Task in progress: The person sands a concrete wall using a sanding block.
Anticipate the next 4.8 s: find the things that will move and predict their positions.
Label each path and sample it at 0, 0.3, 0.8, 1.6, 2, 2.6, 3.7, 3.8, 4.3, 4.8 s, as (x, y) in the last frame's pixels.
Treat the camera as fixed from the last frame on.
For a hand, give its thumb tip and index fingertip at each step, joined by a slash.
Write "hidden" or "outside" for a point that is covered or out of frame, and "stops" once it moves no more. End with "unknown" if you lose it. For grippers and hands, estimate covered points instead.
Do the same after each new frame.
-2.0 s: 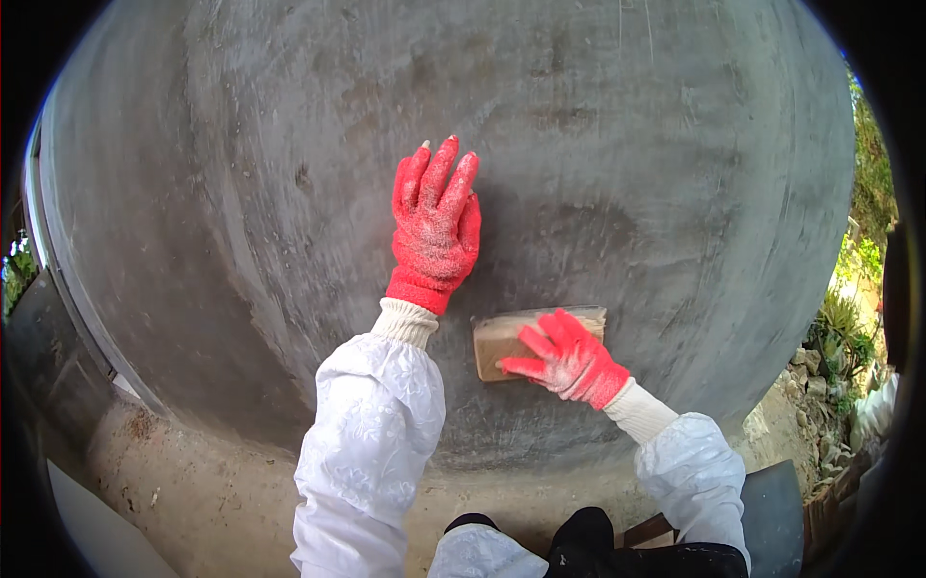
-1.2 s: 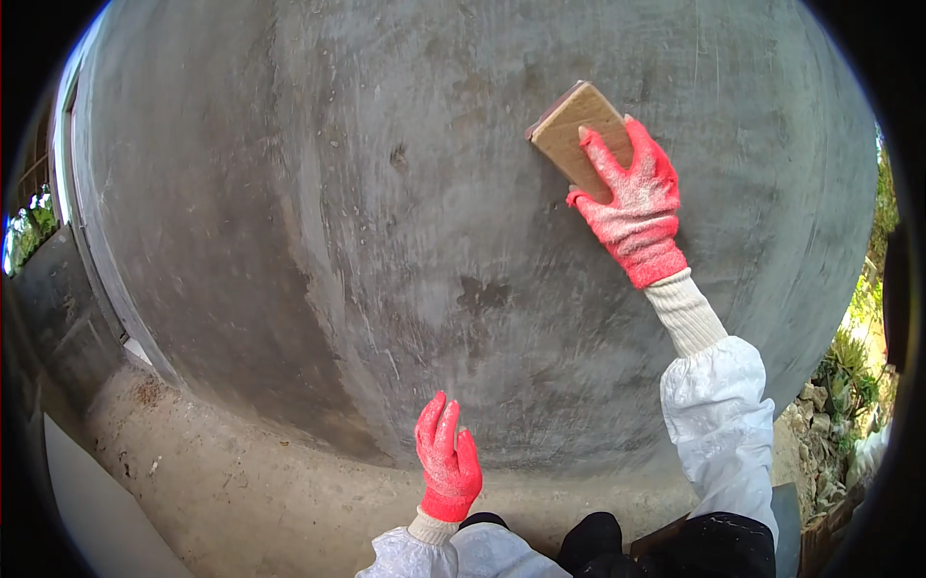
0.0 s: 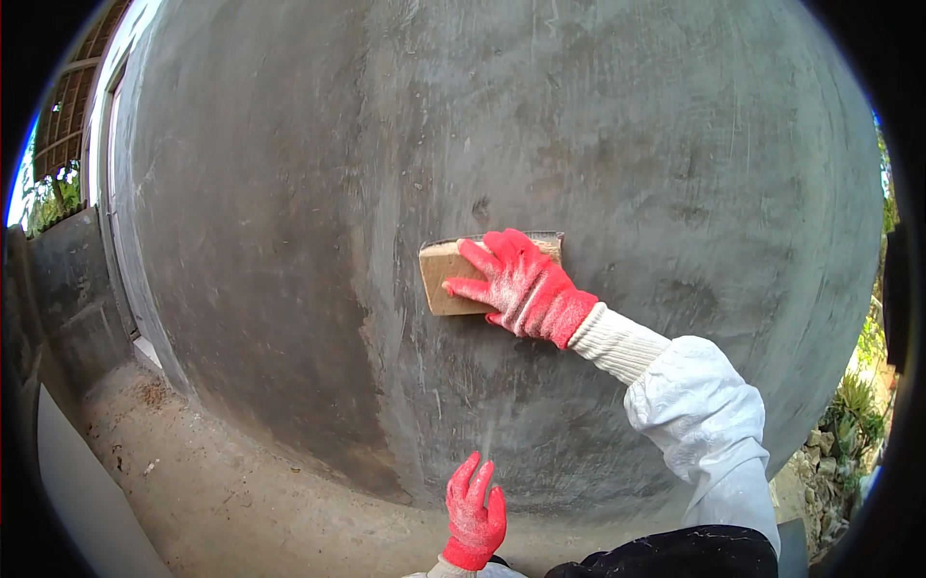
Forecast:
wooden sanding block: (489, 273) (600, 47) (557, 24) (580, 179) (544, 320) (537, 331) (474, 280) (465, 204) (478, 233) (475, 264)
left hand: (494, 492)/(488, 466) (483, 496)/(478, 471) (501, 502)/(495, 479) (510, 498)/(498, 470) (550, 450)/(521, 415) (570, 326)/(518, 295) (502, 295)/(487, 246) (497, 216)/(470, 158) (502, 248)/(488, 188) (494, 272)/(478, 216)
right hand: (494, 289)/(460, 251) (578, 71)/(592, 21) (536, 56)/(544, 9) (559, 241)/(553, 180) (541, 366)/(525, 319) (641, 288)/(642, 254) (701, 254)/(706, 226) stops

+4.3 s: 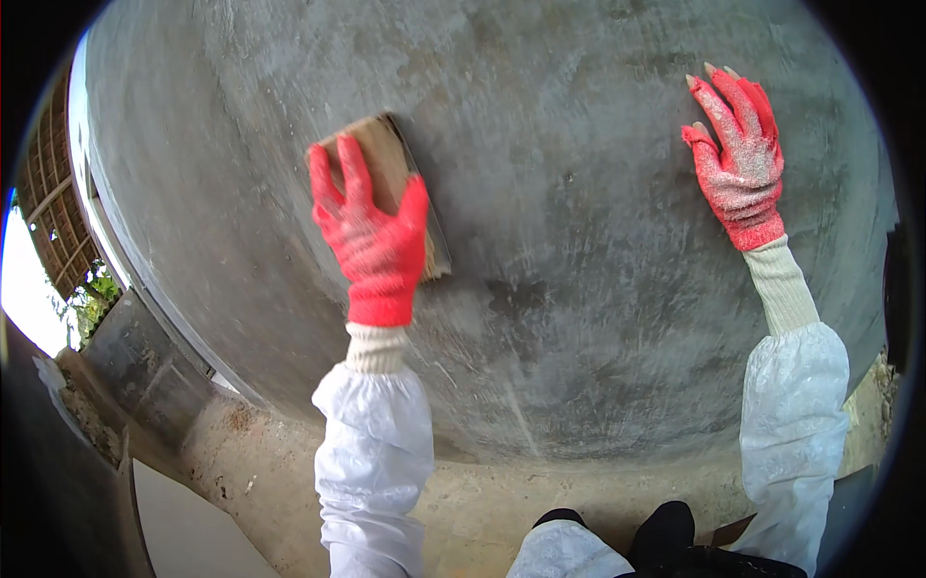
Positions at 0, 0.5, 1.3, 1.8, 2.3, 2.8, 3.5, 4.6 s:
wooden sanding block: (379, 201) (392, 235) (433, 290) (436, 294) (451, 323) (470, 358) (425, 233) (474, 215)
left hand: (424, 201)/(359, 152) (429, 230)/(365, 185) (463, 281)/(412, 243) (462, 290)/(418, 246) (475, 311)/(439, 277) (499, 352)/(468, 329) (471, 241)/(401, 202) (523, 217)/(462, 166)
right hand: (696, 124)/(690, 79) (693, 122)/(691, 79) (778, 167)/(784, 128) (779, 166)/(784, 129) unknown

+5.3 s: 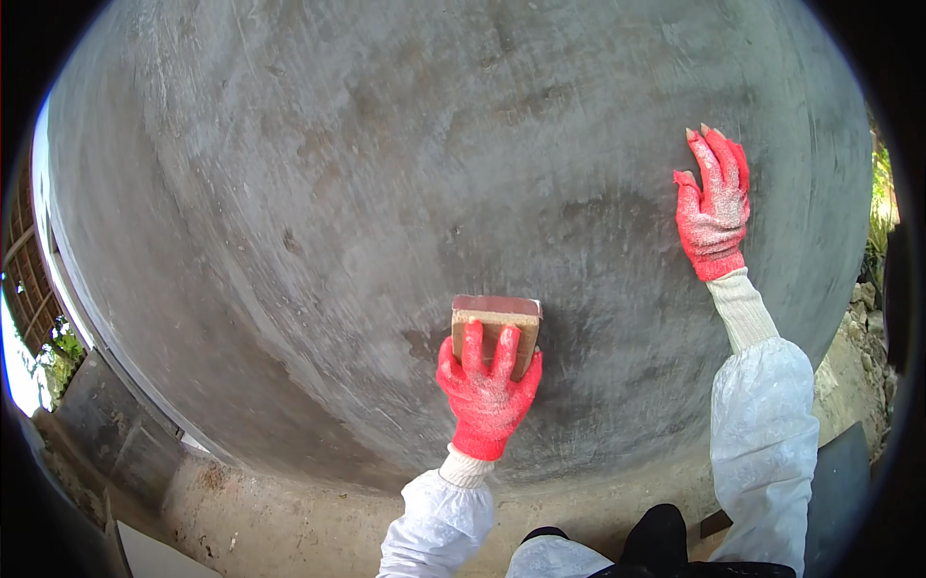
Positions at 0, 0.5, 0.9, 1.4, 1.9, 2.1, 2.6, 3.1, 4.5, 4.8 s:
wooden sanding block: (495, 342) (527, 347) (527, 306) (526, 274) (548, 278) (572, 305) (595, 331) (593, 362) (594, 355) (779, 213)
left hand: (525, 345)/(501, 312) (553, 355)/(541, 321) (567, 320)/(540, 285) (553, 300)/(525, 258) (415, 210)/(379, 175) (427, 216)/(401, 178) (427, 217)/(405, 179) (425, 217)/(412, 177) (461, 266)/(421, 202) unknown
right hand: (686, 172)/(691, 133) (683, 173)/(690, 134) (685, 173)/(693, 134) (529, 338)/(555, 283) (542, 333)/(549, 277) (573, 342)/(567, 291) (601, 356)/(583, 317) (596, 390)/(575, 364) (606, 364)/(588, 333) (744, 215)/(791, 184)

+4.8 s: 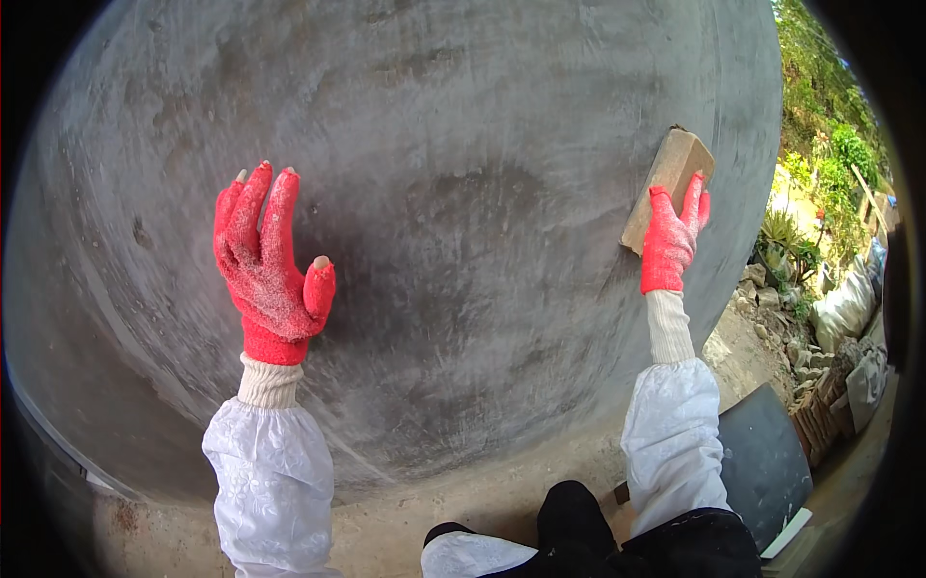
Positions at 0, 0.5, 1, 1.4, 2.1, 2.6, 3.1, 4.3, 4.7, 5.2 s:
wooden sanding block: (667, 195) (667, 202) (682, 223) (637, 222) (659, 251) (664, 228) (661, 235) (622, 303) (630, 217) (595, 229)
right hand: (627, 196)/(682, 169) (631, 207)/(685, 182) (648, 229)/(696, 212) (597, 261)/(641, 221) (619, 280)/(670, 245) (631, 253)/(678, 218) (637, 253)/(681, 222) (600, 314)/(644, 284) (589, 240)/(642, 192) (552, 267)/(597, 214)

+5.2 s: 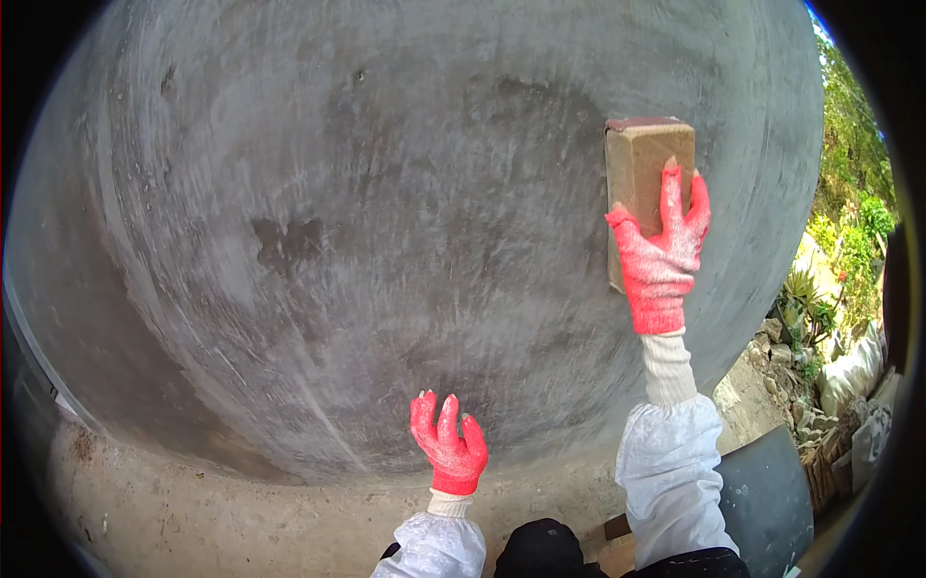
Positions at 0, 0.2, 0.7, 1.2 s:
wooden sanding block: (650, 199) (534, 388) (509, 403) (482, 396)
left hand: (461, 420)/(448, 398) (458, 421)/(440, 399) (449, 426)/(426, 403) (445, 429)/(413, 407)
right hand: (597, 240)/(656, 181) (530, 402)/(534, 377) (505, 412)/(490, 395) (487, 400)/(457, 389)

